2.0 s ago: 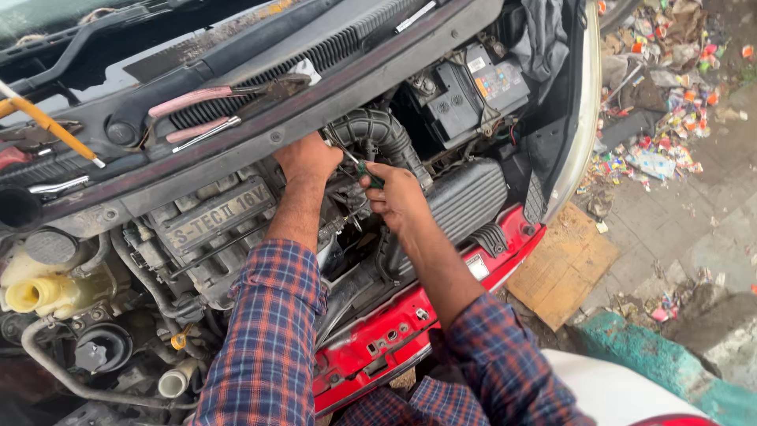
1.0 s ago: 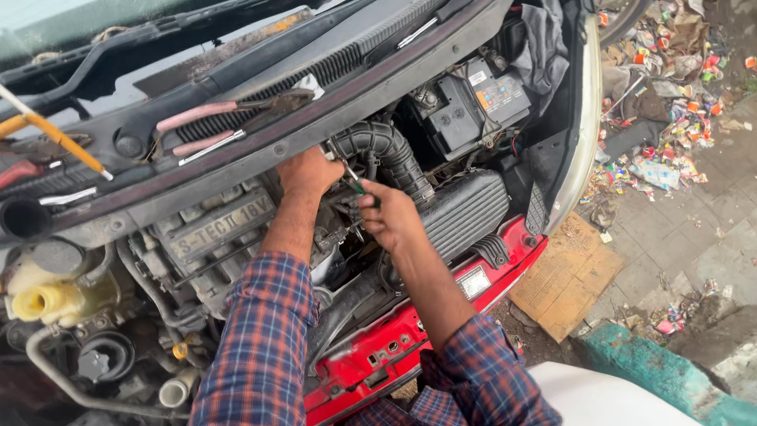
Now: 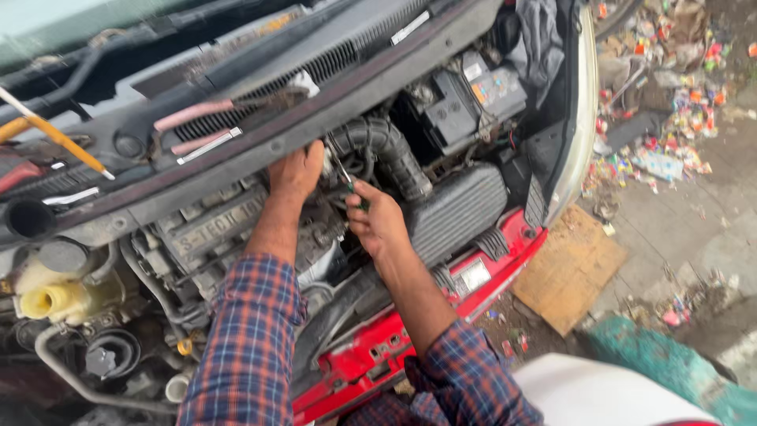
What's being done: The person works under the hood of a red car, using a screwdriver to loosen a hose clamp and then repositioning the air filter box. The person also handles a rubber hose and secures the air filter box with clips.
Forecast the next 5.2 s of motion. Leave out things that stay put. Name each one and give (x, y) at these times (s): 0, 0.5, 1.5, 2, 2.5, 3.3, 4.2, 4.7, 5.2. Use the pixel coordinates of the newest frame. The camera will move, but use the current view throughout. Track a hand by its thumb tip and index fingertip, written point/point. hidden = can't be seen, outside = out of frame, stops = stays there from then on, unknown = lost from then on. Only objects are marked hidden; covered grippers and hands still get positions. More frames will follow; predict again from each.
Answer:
green-handled screwdriver: (350, 186) (349, 198) (345, 192) (335, 185) (340, 186) (347, 188) (346, 193) (343, 184) (333, 172)
left hand: (316, 146)/(311, 137) (313, 149)/(306, 139) (301, 150)/(297, 147) (304, 147)/(301, 145) (310, 147)/(307, 143) (315, 150)/(311, 143) (311, 146)/(311, 152) (312, 145)/(309, 151) (308, 150)/(305, 147)
right hand: (360, 190)/(361, 178) (350, 202)/(355, 188) (348, 204)/(354, 187) (338, 199)/(340, 178) (349, 191)/(347, 176) (348, 197)/(351, 183) (343, 203)/(348, 184) (345, 202)/(348, 181) (341, 197)/(342, 175)

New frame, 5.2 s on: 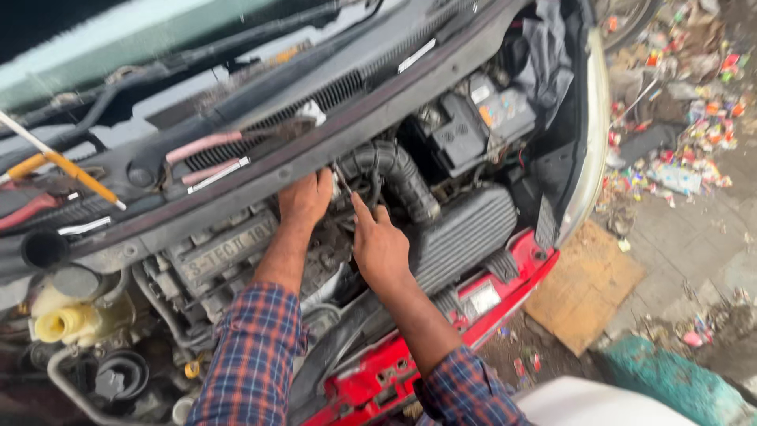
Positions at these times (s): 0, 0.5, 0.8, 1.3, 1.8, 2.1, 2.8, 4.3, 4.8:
green-handled screwdriver: (350, 194) (356, 196) (355, 203) (353, 185) (362, 210) (361, 210) (361, 209) (353, 206) (349, 188)
left hand: (324, 168)/(320, 163) (325, 168)/(322, 167) (325, 166)/(321, 169) (331, 169)/(324, 169) (349, 187)/(325, 158) (349, 189)/(323, 159) (349, 190)/(321, 161) (328, 175)/(325, 166) (328, 176)/(323, 170)
right hand: (358, 219)/(359, 197) (361, 220)/(363, 197) (360, 212)/(360, 195) (357, 192)/(355, 180) (363, 220)/(364, 198) (360, 221)/(364, 199) (360, 221)/(364, 199) (355, 214)/(358, 197) (360, 220)/(358, 194)

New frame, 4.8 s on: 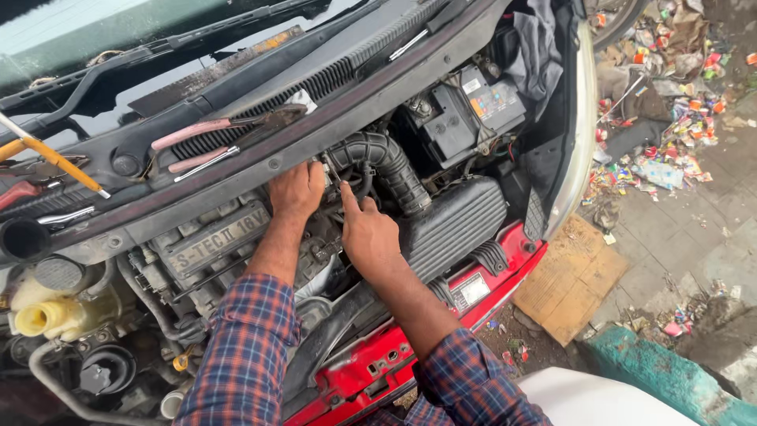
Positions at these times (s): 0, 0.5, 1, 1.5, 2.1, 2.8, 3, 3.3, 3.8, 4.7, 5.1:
green-handled screwdriver: (338, 181) (348, 200) (382, 178) (362, 68) hidden hidden hidden hidden hidden hidden (536, 19)
black ribbed air filter box: (450, 228) (450, 228) (450, 228) (450, 228) (450, 228) (469, 237) (468, 233) (471, 233) (469, 226) (478, 230) (494, 242)
left hand: (316, 167)/(312, 161) (321, 167)/(316, 155) (328, 164)/(317, 146) (369, 262)/(349, 234) (438, 304)/(409, 281) (456, 265)/(414, 233) (455, 264)/(412, 232) (458, 258)/(407, 233) (459, 251)/(413, 233) (480, 292)/(443, 271) (474, 337)/(436, 317)
right hand: (349, 214)/(348, 187) (348, 203)/(349, 186) (397, 194)/(391, 169) (388, 60)/(366, 56) (460, 179)/(449, 162) (516, 208)/(511, 179) (517, 207)/(510, 178) (512, 206)/(505, 177) (512, 203)/(505, 175) (518, 206)/(523, 173) (554, 167)/(525, 148)

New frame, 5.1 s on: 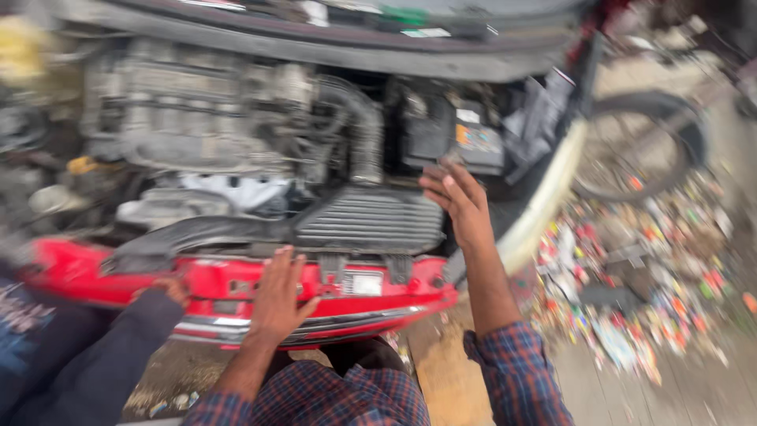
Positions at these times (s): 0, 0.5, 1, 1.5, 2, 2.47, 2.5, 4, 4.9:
left hand: (318, 299)/(298, 255) (320, 290)/(300, 251) (336, 300)/(314, 254) (325, 290)/(303, 246) (329, 287)/(308, 240) (327, 287)/(307, 239) (326, 287)/(307, 240) (354, 285)/(351, 290) (362, 247)/(342, 190)
right hand: (449, 180)/(443, 162) (335, 206)/(323, 195) (362, 206)/(355, 199) (519, 24)/(524, 8) (500, 14)/(506, 7) (502, 87)/(495, 85) (491, 109)/(480, 108) (406, 322)/(407, 311) (429, 280)/(434, 273)

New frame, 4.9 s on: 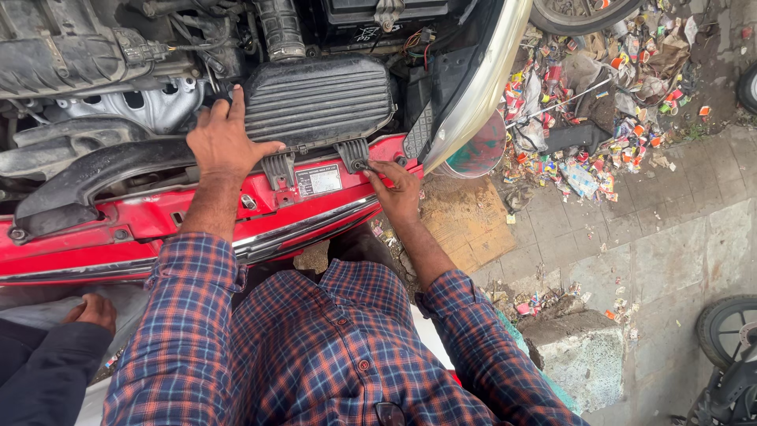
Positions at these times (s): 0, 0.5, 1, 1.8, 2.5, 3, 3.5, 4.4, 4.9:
left hand: (284, 154)/(235, 89) (284, 155)/(235, 92) (284, 154)/(235, 91) (286, 155)/(239, 91) (285, 156)/(231, 95) (285, 153)/(229, 108) (283, 149)/(227, 105) (317, 139)/(309, 115) (304, 98)/(285, 80)
right hand: (367, 173)/(371, 163) (360, 175)/(361, 163) (359, 173)/(358, 159) (360, 172)/(365, 162) (347, 174)/(363, 153) (298, 188)/(304, 160) (294, 204)/(290, 174) (310, 160)/(303, 142) (358, 91)/(360, 76)

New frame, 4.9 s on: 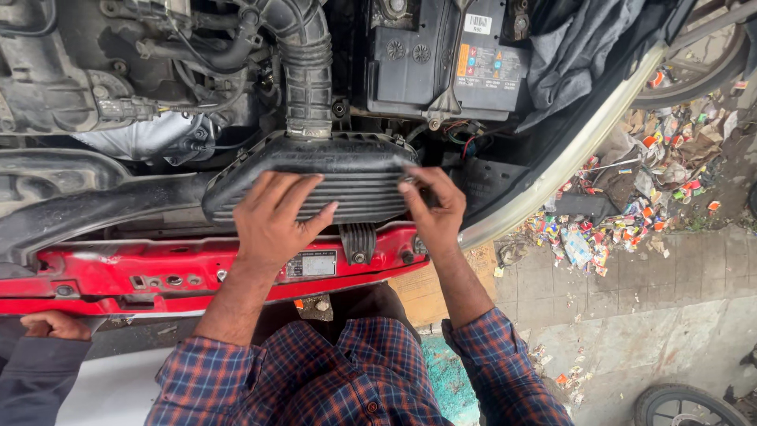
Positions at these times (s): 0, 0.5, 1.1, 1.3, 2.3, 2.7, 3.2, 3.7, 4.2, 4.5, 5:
black ribbed air filter box: (325, 180) (328, 188) (334, 205) (338, 205) (338, 208) (340, 207) (339, 200) (335, 195) (339, 199) (332, 197) (335, 183)
left hand: (335, 202)/(317, 176) (313, 148)/(290, 123) (303, 129)/(305, 136) (318, 132)/(319, 137) (325, 138)/(324, 139) (323, 138)/(322, 141) (328, 136)/(327, 141) (335, 133)/(337, 138) (336, 137)/(338, 142) (334, 135)/(338, 140) (341, 119)/(341, 121)
right hand: (402, 186)/(409, 170) (409, 142)/(412, 140) (428, 145)/(424, 147) (435, 151)/(422, 152) (425, 143)/(415, 147) (430, 142)/(423, 144) (432, 140)/(425, 144) (426, 138)/(422, 140) (426, 141)/(423, 143) (427, 142)/(422, 143) (434, 143)/(429, 143)

